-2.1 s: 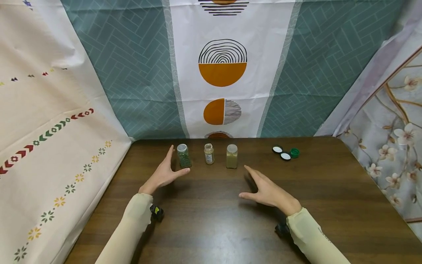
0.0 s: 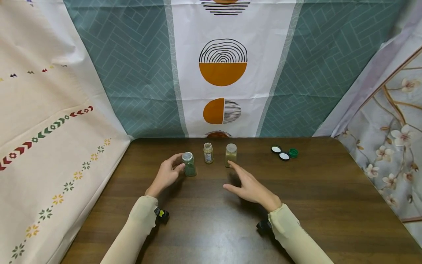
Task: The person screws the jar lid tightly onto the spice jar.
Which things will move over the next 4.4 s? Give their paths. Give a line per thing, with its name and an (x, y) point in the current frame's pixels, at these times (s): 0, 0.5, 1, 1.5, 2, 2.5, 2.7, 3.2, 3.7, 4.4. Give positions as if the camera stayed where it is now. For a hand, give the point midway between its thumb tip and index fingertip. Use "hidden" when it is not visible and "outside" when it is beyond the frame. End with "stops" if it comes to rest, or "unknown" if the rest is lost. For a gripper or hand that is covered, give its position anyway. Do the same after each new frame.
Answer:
glass jar of green herbs: (189, 164) (198, 172) (207, 177) (211, 179) (214, 181) (216, 182) (217, 182) (219, 183) (222, 185) (226, 187)
left hand: (183, 160) (193, 167) (202, 172) (206, 174) (209, 176) (211, 177) (212, 178) (214, 179) (217, 181) (221, 183)
right hand: (224, 173) (221, 174) (217, 176) (214, 179) (217, 180) (219, 181) (220, 182) (222, 184) (225, 185) (229, 187)

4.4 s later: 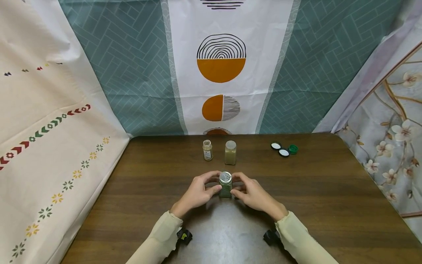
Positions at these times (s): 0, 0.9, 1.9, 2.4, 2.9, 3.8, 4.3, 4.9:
black lid with white liner: (276, 147) (276, 147) (276, 147) (276, 147) (272, 145) (271, 147) (264, 152) (261, 156)
right hand: (228, 185) (235, 183) (269, 138) (270, 138) (270, 143) (268, 147) (261, 151) (258, 157)

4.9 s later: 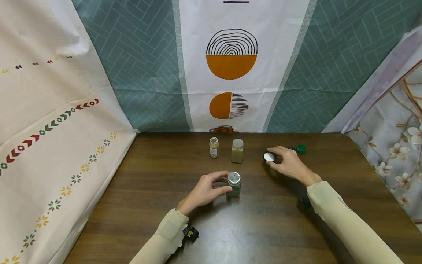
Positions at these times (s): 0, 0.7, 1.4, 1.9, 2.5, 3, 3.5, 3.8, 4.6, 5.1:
black lid with white liner: (269, 157) (267, 165) (264, 169) (264, 171) (261, 172) (258, 174) (255, 175) (254, 177) (252, 180) (252, 180)
right hand: (266, 157) (264, 165) (261, 169) (260, 171) (258, 172) (254, 174) (251, 176) (250, 178) stops

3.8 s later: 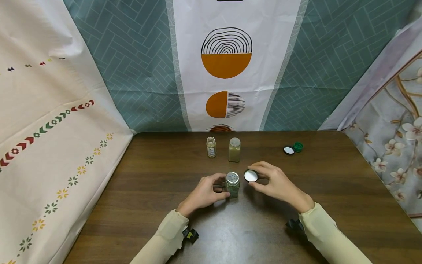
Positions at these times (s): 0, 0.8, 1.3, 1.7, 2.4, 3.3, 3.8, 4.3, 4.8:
black lid with white liner: (251, 176) (249, 179) (249, 179) (247, 178) (240, 179) stops
right hand: (247, 177) (244, 179) (244, 179) (242, 178) (235, 182) stops

